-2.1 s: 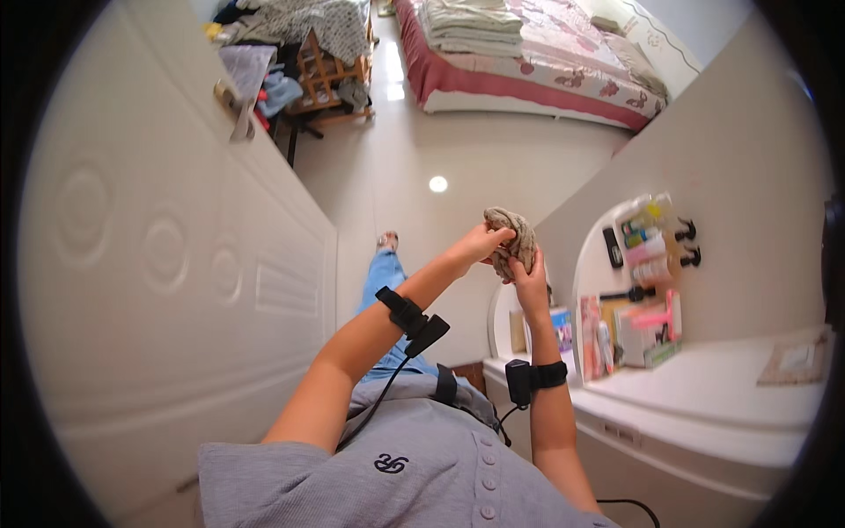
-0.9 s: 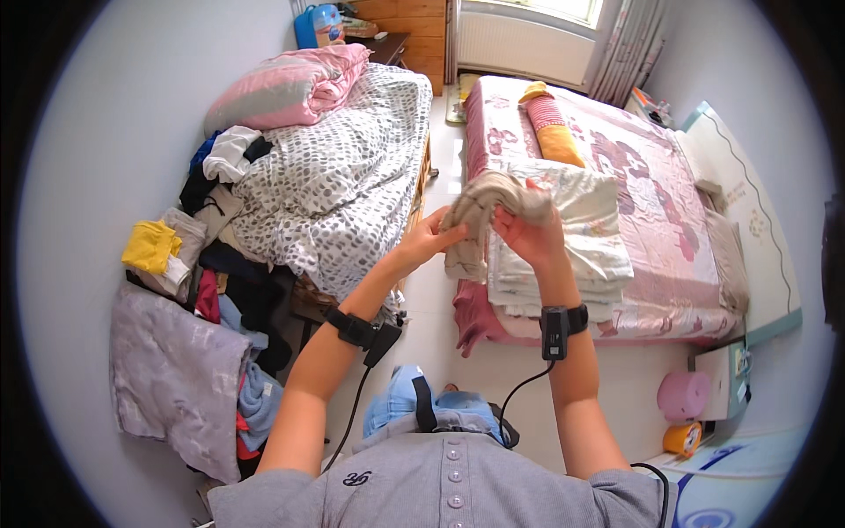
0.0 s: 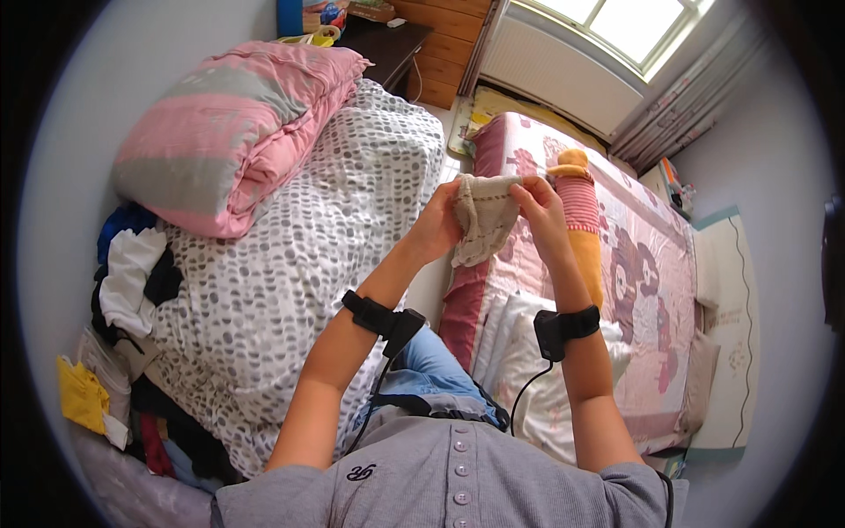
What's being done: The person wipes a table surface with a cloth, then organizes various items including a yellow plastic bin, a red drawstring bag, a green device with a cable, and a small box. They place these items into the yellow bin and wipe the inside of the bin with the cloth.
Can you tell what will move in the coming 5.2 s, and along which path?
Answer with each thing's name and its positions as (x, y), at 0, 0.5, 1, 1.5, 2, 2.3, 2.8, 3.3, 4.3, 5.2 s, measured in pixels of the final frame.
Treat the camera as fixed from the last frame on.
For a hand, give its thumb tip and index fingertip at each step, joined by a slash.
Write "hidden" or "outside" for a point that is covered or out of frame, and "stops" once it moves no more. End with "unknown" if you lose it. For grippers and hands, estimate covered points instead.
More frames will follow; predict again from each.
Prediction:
beige checked cloth: (485, 215) (477, 93) (468, 62) (381, 44) (369, 58) (376, 48) (374, 57) (371, 65) (386, 45) (339, 62)
left hand: (456, 179)/(483, 183) (434, 85)/(447, 86) (437, 58)/(432, 55) (363, 63)/(358, 59) (386, 61)/(388, 58) (389, 47)/(379, 47) (373, 62)/(372, 65) (384, 73)/(366, 69) (340, 89)/(326, 89) (340, 90)/(326, 88)
right hand: (516, 188)/(512, 185) (512, 77)/(509, 79) (497, 41)/(495, 43) (412, 40)/(409, 42) (405, 29)/(393, 37) (392, 27)/(382, 37) (379, 38)/(375, 51) (382, 65)/(369, 62) (378, 50)/(379, 44) (332, 65)/(332, 66)

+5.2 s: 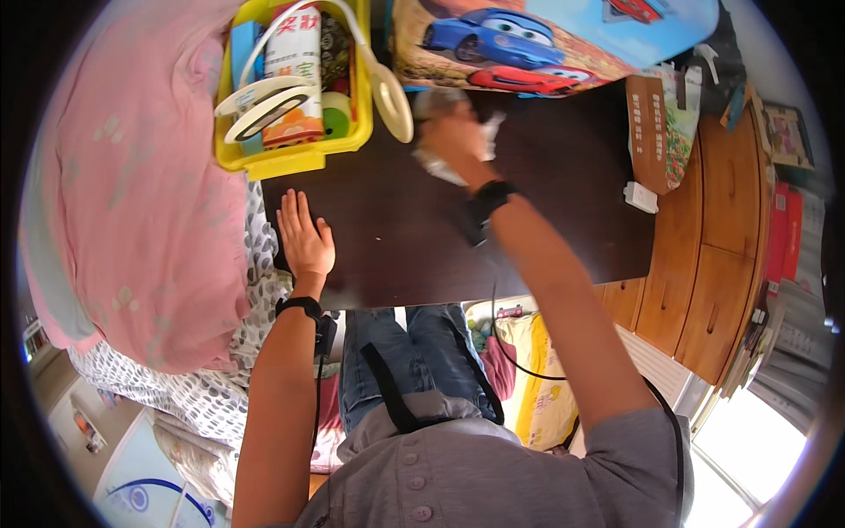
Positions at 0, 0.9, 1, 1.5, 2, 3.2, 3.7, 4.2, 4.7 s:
beige checked cloth: (456, 135) (573, 120) (567, 136) (485, 204) (447, 214) (305, 220) (507, 261) (452, 250) (640, 245)
left hand: (320, 220)/(302, 192) (312, 222)/(296, 194) (313, 219)/(297, 191) (316, 216)/(297, 191) (324, 210)/(303, 188) (263, 285)/(303, 267) (327, 260)/(335, 251) (413, 241)/(406, 227) (522, 235)/(504, 203)
right hand: (432, 128)/(441, 124) (555, 104)/(560, 87) (548, 132)/(547, 111) (495, 218)/(487, 189) (430, 229)/(435, 201) (304, 242)/(293, 223) (493, 277)/(494, 255) (444, 275)/(433, 257) (624, 244)/(634, 228)

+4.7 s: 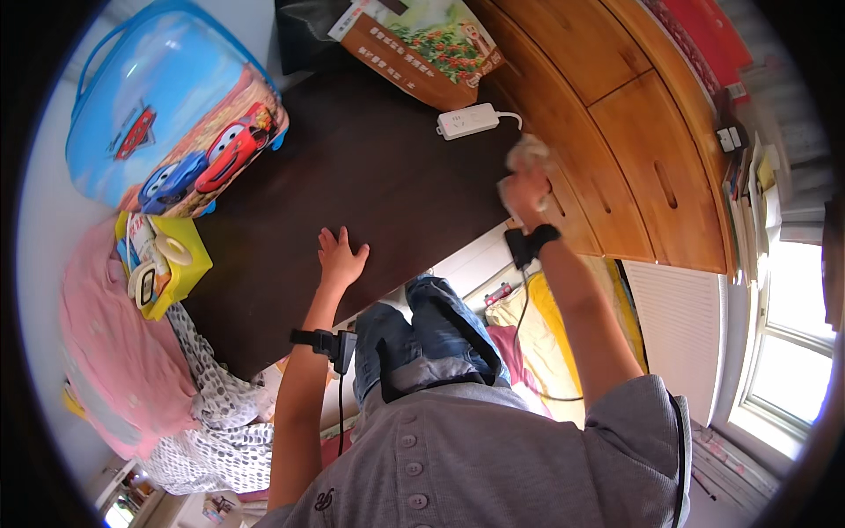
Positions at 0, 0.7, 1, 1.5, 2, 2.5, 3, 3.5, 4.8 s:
beige checked cloth: (528, 169) (438, 165) (444, 170) stops
white gooseneck clip lamp: (144, 285) (144, 285) (144, 285) (144, 285) (143, 274) (205, 311) (336, 135) (334, 129) (308, 145)
red and white paper roll: (141, 244) (141, 244) (141, 244) (141, 244) (141, 244) (141, 244) (141, 244) (141, 244) (232, 252)
left hand: (365, 247)/(340, 228) (315, 248)/(308, 244) (274, 250)/(249, 222) (175, 258)/(171, 254) (152, 282)/(135, 267) (196, 333)/(176, 312) (320, 220)/(312, 201) (246, 275)/(235, 267) (237, 325)/(221, 286)
right hand: (514, 179)/(517, 155) (431, 172)/(428, 149) (275, 149)/(235, 172) (153, 211)/(145, 215) (154, 262)/(152, 251) (212, 226)/(223, 209) (348, 142)/(348, 140) (368, 120)/(364, 124) (227, 278)/(222, 257)

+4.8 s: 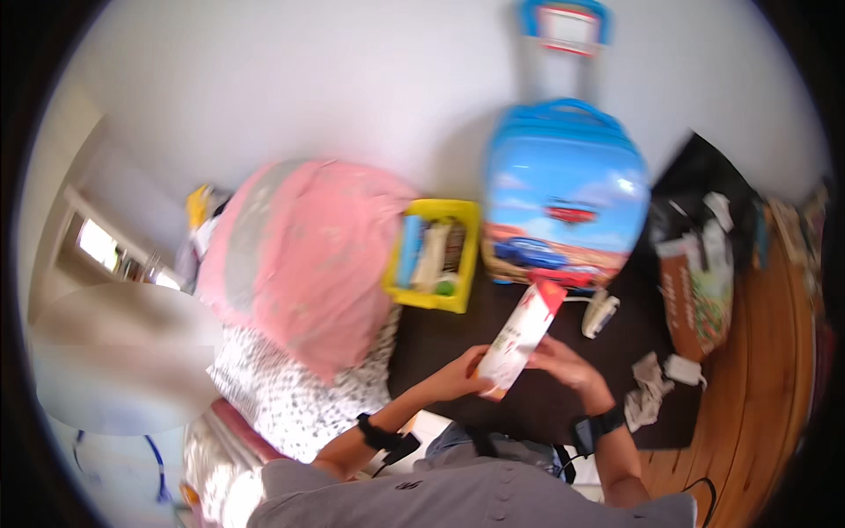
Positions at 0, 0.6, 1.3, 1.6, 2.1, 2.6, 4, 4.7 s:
red and white paper roll: (520, 339) (626, 344) (618, 349) stops
blue cartoon pencil box: (409, 251) (409, 251) (413, 240) (416, 254) (408, 235) (603, 365) (591, 350) (591, 350)
cream fabric pouch: (432, 255) (432, 255) (432, 255) (432, 255) (432, 255) (432, 255) (421, 258) (532, 339)
left hand: (494, 387)/(495, 352) (545, 339)/(545, 331) (430, 262)/(408, 242) (428, 250)/(409, 239) (387, 247)/(373, 221) (591, 357)/(585, 339) (439, 278)/(431, 279) (485, 368)/(497, 346)
right hand: (528, 359)/(518, 338) (621, 346)/(644, 339) (482, 312)/(481, 298) (480, 317)/(479, 305) (491, 319)/(498, 296) (609, 375)/(602, 374) (486, 314)/(484, 306) (527, 360)/(523, 350)

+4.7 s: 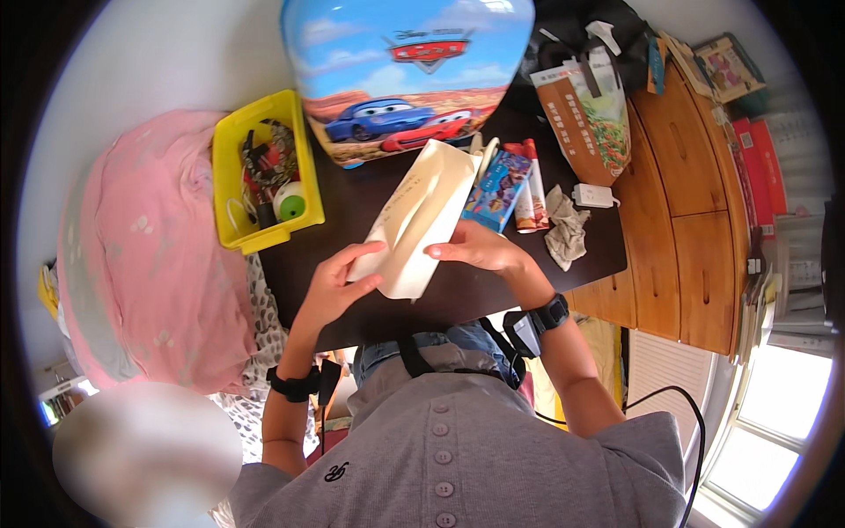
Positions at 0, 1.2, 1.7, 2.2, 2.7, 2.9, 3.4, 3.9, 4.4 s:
cream fabric pouch: (420, 218) (516, 169) stops
black lace mask: (269, 156) (269, 156) (269, 153) (281, 209) (539, 171) (514, 168) (522, 170) stops
left hand: (381, 280)/(381, 246) (282, 187)/(281, 179) (293, 173)/(294, 166) (263, 219)/(265, 201) (531, 215)/(545, 187) (523, 211)/(534, 187) (441, 205)/(449, 194) (309, 217)/(297, 177) (278, 158)/(268, 148)
right hand: (430, 252)/(415, 236) (464, 181)/(461, 160) (345, 201)/(337, 189) (334, 249)/(322, 222) (533, 204)/(526, 201) (523, 199)/(514, 207) (515, 190)/(509, 180) (328, 201)/(320, 193) (289, 170)/(288, 164)

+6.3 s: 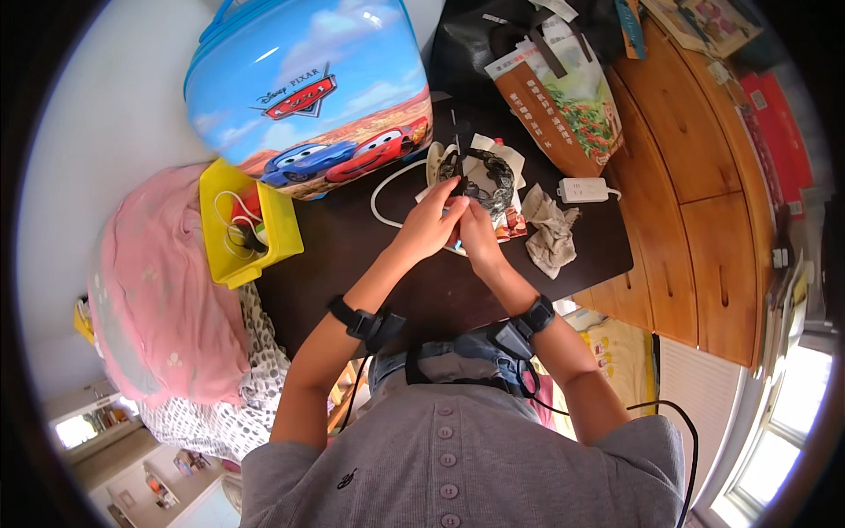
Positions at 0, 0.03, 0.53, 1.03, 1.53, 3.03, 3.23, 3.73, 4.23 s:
small thin black tool: (458, 152) (456, 154) (423, 177) hidden hidden hidden hidden hidden hidden
green and white device with cable: (257, 235) (257, 235) (257, 235) (276, 236) (184, 258) (498, 321) (452, 297) (384, 277) (363, 262)
left hand: (463, 202)/(455, 182) (460, 198)/(452, 180) (398, 196)/(399, 189) (253, 221)/(254, 210) (196, 217)/(201, 215) (113, 228)/(142, 223) (210, 224)/(242, 216) (351, 248)/(371, 237) (370, 262)/(358, 238)
right hand: (462, 200)/(447, 208) (459, 196)/(444, 204) (440, 192)/(444, 178) (273, 249)/(266, 237) (237, 246)/(232, 201) (628, 154)/(635, 167) (533, 160)/(531, 181) (406, 196)/(408, 211) (389, 199)/(380, 208)

